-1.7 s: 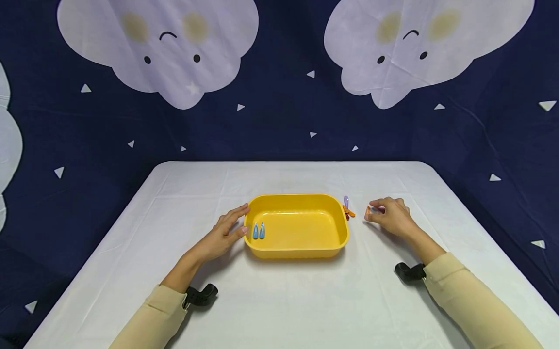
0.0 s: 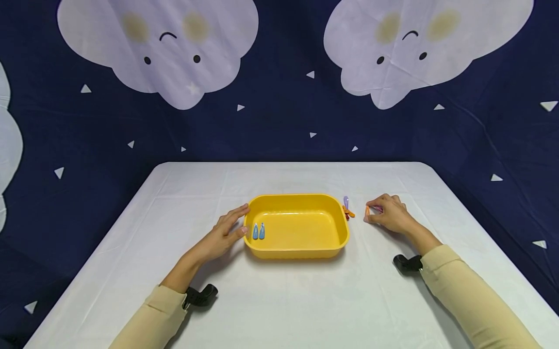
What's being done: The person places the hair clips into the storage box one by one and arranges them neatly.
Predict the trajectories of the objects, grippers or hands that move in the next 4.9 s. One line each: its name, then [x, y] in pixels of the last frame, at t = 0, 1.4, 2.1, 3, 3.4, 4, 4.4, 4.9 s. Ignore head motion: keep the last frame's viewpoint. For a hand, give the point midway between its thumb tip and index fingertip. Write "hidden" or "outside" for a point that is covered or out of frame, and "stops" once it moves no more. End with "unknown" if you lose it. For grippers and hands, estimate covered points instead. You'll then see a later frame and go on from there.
orange hair clip: [367, 212] [355, 200] [335, 197] [309, 200] [296, 204] [280, 211] [272, 212] [269, 215]
right hand: [367, 212] [355, 198] [335, 196] [308, 200] [294, 204] [278, 211] [270, 213] [266, 216]

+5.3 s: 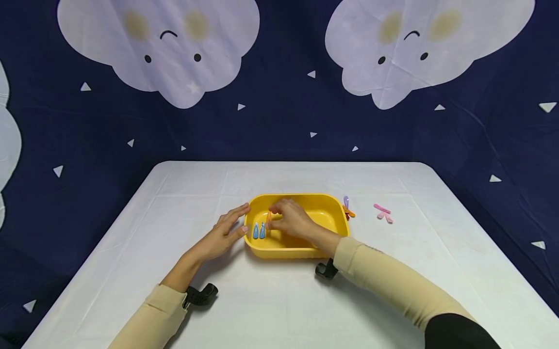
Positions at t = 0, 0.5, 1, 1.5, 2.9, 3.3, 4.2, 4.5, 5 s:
right hand: [267, 218] [266, 225] [267, 230] [267, 232] [272, 219] [285, 209] [315, 185] [326, 184] [337, 187]

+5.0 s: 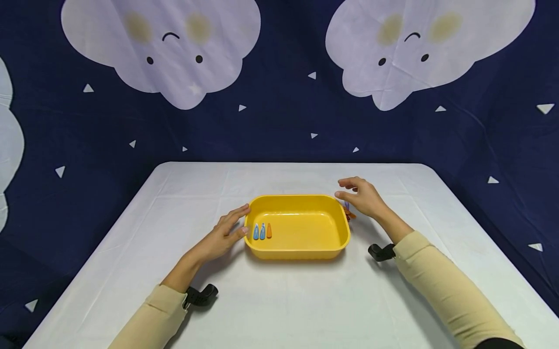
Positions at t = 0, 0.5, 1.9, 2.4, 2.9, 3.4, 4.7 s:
right hand: [338, 188] [341, 192] [349, 204] [349, 208] [350, 203] stops

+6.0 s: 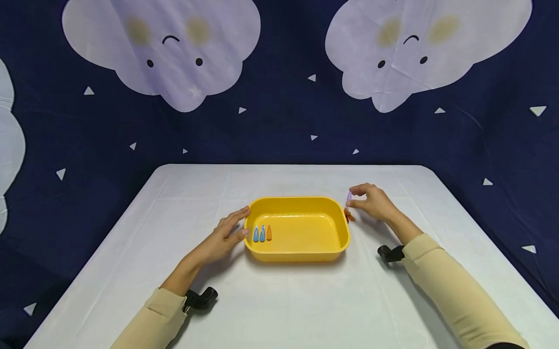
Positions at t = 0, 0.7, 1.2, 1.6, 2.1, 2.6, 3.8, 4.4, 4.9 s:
purple hair clip: [348, 198] [341, 193] [325, 196] [310, 201] [292, 209] [281, 216] [274, 226] [276, 231] [276, 233]
right hand: [350, 196] [341, 191] [325, 194] [309, 200] [291, 208] [279, 215] [273, 228] [274, 233] [274, 235]

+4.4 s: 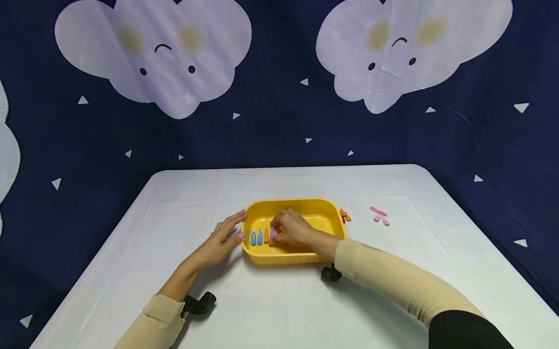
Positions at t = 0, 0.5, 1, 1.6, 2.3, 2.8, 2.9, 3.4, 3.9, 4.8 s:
right hand: [271, 236] [271, 238] [271, 236] [273, 224] [293, 206] [318, 197] [324, 196] [356, 197] [378, 205] [394, 215]

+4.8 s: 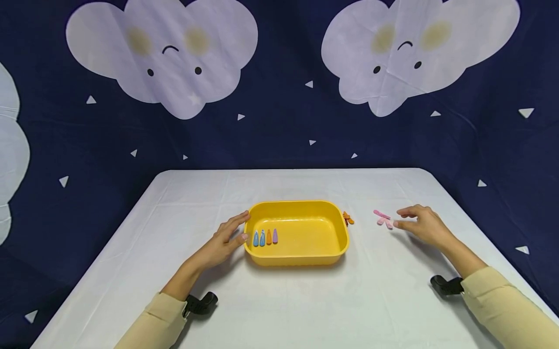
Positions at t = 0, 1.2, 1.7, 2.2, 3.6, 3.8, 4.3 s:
light pink hair clip: [389, 225] [388, 224] [391, 222] [390, 221] [369, 204] [361, 204] [334, 206]
right hand: [397, 218] [392, 222] [390, 221] [391, 220] [369, 203] [361, 203] [334, 205]

